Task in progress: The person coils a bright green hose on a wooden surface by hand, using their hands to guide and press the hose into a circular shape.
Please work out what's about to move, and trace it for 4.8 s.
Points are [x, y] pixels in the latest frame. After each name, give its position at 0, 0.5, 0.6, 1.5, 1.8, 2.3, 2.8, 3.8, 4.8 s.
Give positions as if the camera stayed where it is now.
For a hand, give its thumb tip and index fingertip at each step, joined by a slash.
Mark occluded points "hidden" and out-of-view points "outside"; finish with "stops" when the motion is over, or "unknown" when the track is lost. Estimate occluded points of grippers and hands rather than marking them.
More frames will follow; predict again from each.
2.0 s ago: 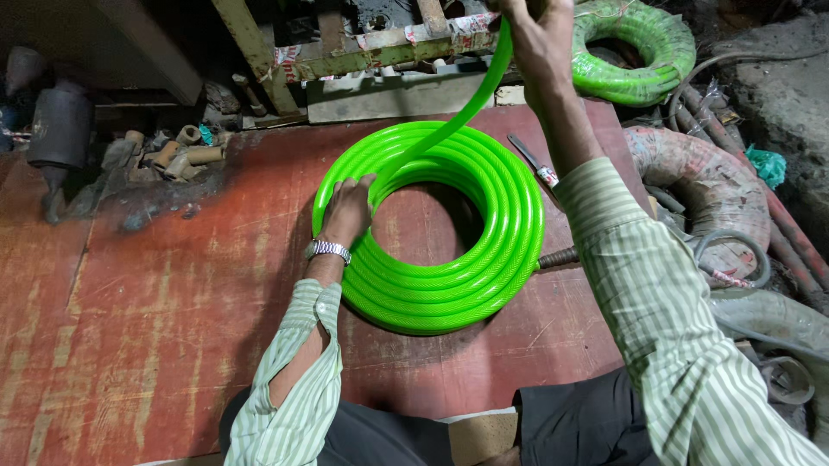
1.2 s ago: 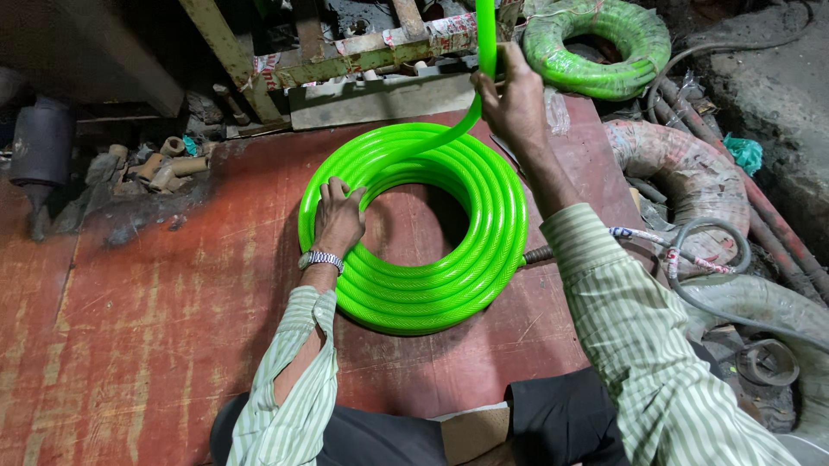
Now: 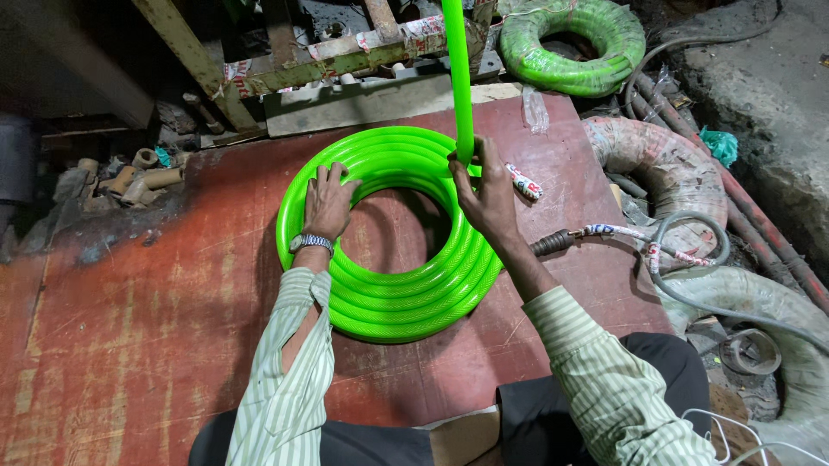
left hand: [342, 204]/[358, 187] [339, 205]/[353, 193] [332, 216]/[351, 194] [329, 189]/[330, 165] [384, 115]/[370, 82] [387, 78]/[369, 66] [332, 130]/[325, 115] [315, 202]/[306, 177] [328, 231]/[305, 207]
right hand: [455, 161]/[463, 141] [457, 178]/[463, 161] [455, 183]/[461, 166] [450, 218]/[459, 199] [457, 229]/[455, 206] [458, 237]/[446, 214] [474, 214]/[462, 191] [449, 201]/[457, 182] [451, 206]/[455, 188]

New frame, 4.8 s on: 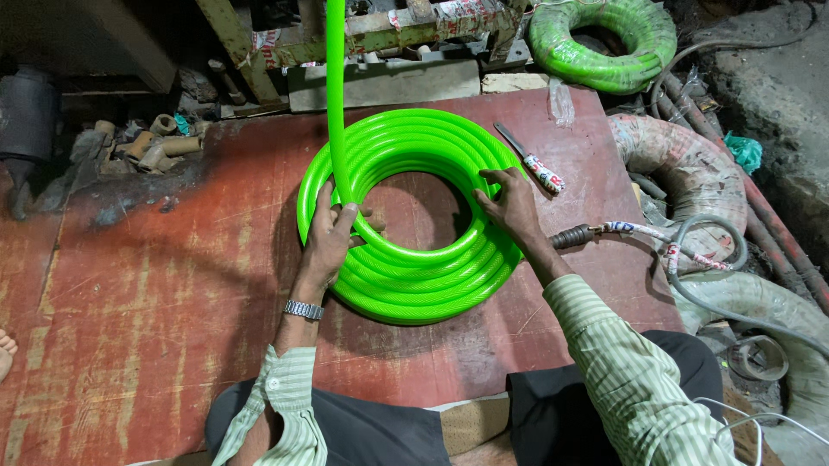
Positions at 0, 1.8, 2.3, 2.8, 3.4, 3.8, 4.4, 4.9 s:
left hand: [356, 207]/[333, 182] [350, 220]/[343, 165] [352, 221]/[345, 179] [350, 218]/[347, 184] [354, 216]/[349, 185] [354, 216]/[348, 185] [354, 218]/[350, 187] [344, 201]/[344, 179]

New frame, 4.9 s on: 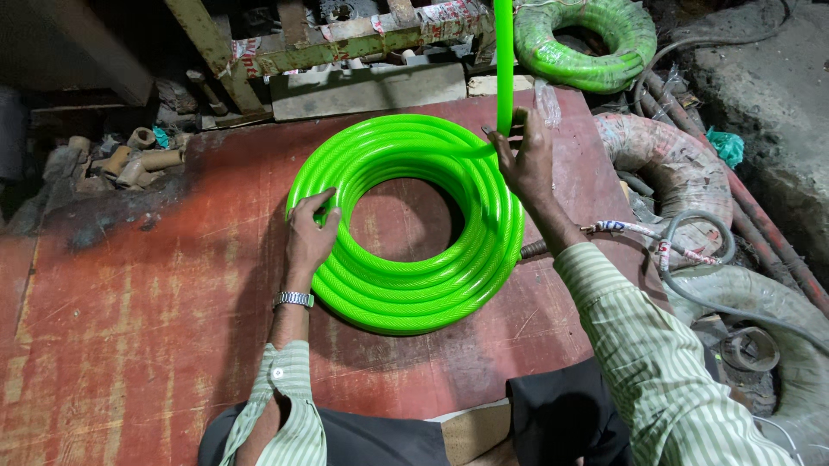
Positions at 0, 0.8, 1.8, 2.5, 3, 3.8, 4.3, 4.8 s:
left hand: [334, 210]/[333, 187] [340, 214]/[339, 193] [456, 13]/outside [392, 46]/[382, 39] [367, 96]/[357, 78] [382, 154]/[374, 137] [370, 188]/[362, 169] [371, 220]/[364, 199]
right hand: [493, 130]/[509, 115] [487, 172]/[506, 162] [480, 212]/[493, 193] [473, 223]/[486, 201] [492, 195]/[494, 193] [486, 197]/[489, 177] [486, 200]/[490, 182] [483, 214]/[489, 185]

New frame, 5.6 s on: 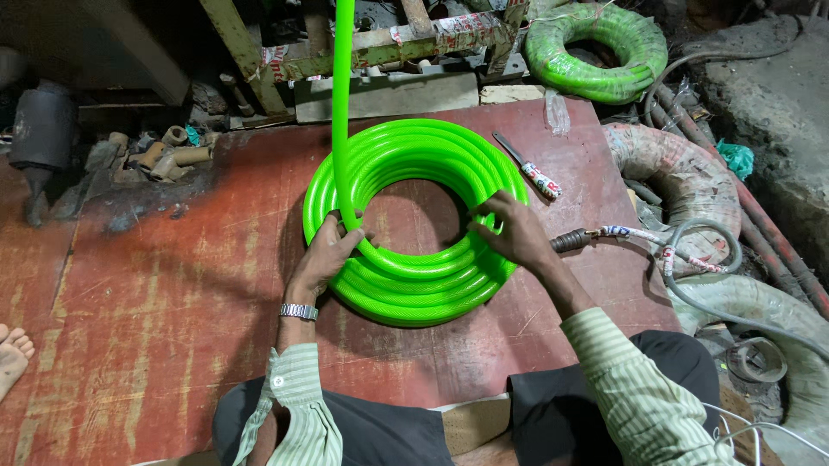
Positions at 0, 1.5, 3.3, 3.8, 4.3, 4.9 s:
left hand: [369, 233]/[362, 213] [342, 205]/[316, 180] [341, 203]/[342, 187] stops
right hand: [473, 227]/[474, 215] [410, 279]/[407, 272] outside [478, 20]/outside [492, 55]/[499, 43] [495, 95]/[507, 79]

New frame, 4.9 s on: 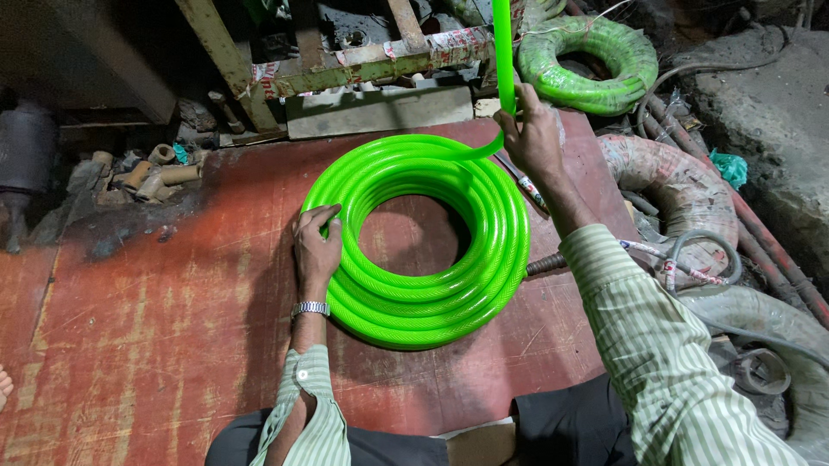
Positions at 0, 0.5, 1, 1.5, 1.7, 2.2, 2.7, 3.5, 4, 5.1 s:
bright green hose: [416, 177] [419, 178] [422, 177] [422, 178] [423, 179] [427, 177] [445, 176] [425, 181] stops
left hand: [335, 221]/[340, 207] [320, 215]/[325, 197] [333, 202]/[342, 188] [337, 208]/[342, 191] [336, 209]/[341, 191] [400, 124]/[398, 113] outside [408, 85]/[395, 66] [419, 130]/[406, 110] [410, 213]/[401, 193]
right hand: [495, 111]/[507, 95] [499, 140]/[506, 118] [501, 165]/[514, 146] [500, 190]/[515, 170] [502, 200]/[517, 178] [500, 216]/[514, 196] [504, 222]/[508, 206] [519, 215]/[509, 198] [503, 209]/[509, 197] [502, 225]/[508, 201]

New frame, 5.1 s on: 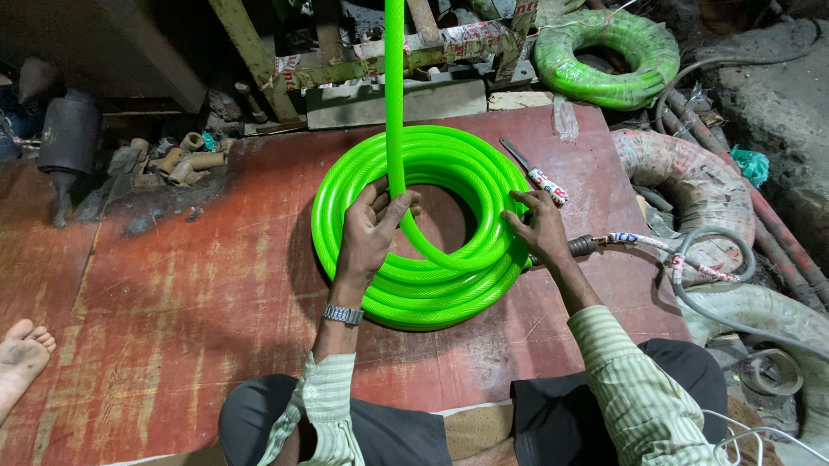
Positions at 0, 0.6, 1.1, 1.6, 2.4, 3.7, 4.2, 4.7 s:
left hand: [408, 196]/[402, 179] [400, 233]/[400, 206] [394, 246]/[398, 232] [383, 257]/[390, 256] [339, 220]/[341, 206] [335, 222]/[313, 196] [338, 217]/[318, 191] [340, 217]/[330, 188]
right hand: [504, 216]/[512, 192] [498, 230]/[514, 198] [497, 236]/[515, 198] [496, 235]/[514, 198] [485, 242]/[488, 215] [403, 295]/[396, 285] [400, 293]/[385, 281] [351, 186]/[365, 169]

